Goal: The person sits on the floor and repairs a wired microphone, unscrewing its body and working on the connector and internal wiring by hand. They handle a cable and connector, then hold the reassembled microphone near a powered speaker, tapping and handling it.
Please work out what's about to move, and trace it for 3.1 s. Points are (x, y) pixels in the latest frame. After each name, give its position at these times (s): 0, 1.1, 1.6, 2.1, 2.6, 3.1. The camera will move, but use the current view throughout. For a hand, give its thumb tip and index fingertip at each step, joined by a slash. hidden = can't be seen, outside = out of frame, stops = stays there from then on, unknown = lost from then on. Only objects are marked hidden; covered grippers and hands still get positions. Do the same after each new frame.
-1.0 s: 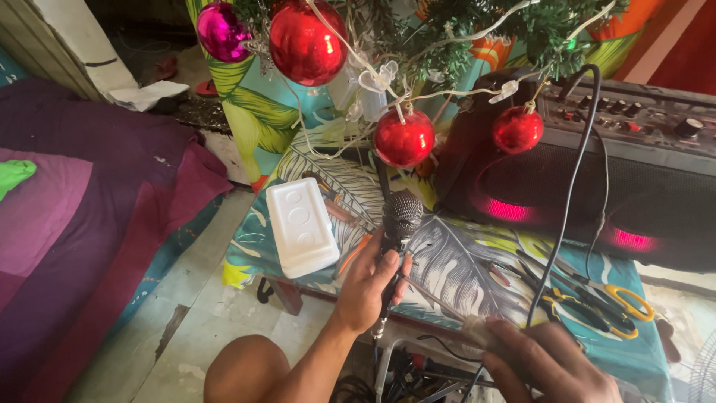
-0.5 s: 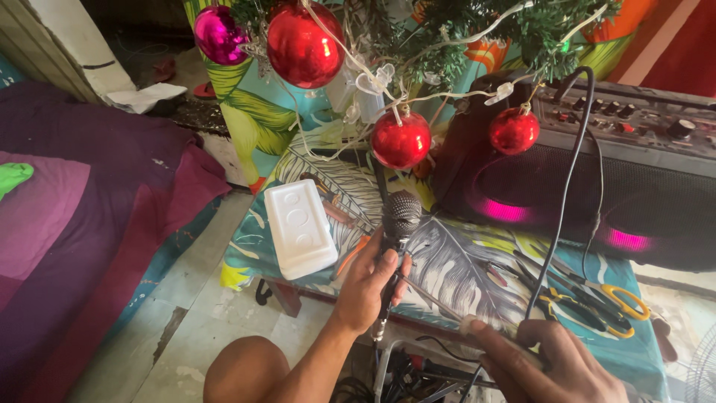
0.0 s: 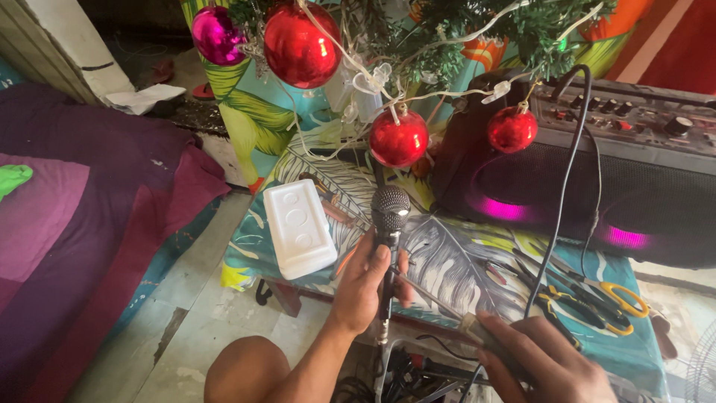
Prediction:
screwdriver with clear handle: (470, 326) (460, 354) (462, 352) (453, 356) (463, 355) (463, 359)
left hand: (382, 247)/(392, 220) (372, 241)/(391, 236) (383, 246)/(402, 238) (381, 246)/(396, 228) (388, 256)/(401, 249) (406, 257)/(414, 267)
right hand: (486, 355)/(489, 319) (480, 372)/(477, 346) (480, 367)/(466, 343) (464, 377)/(461, 343) (487, 375)/(466, 343) (491, 388)/(457, 357)

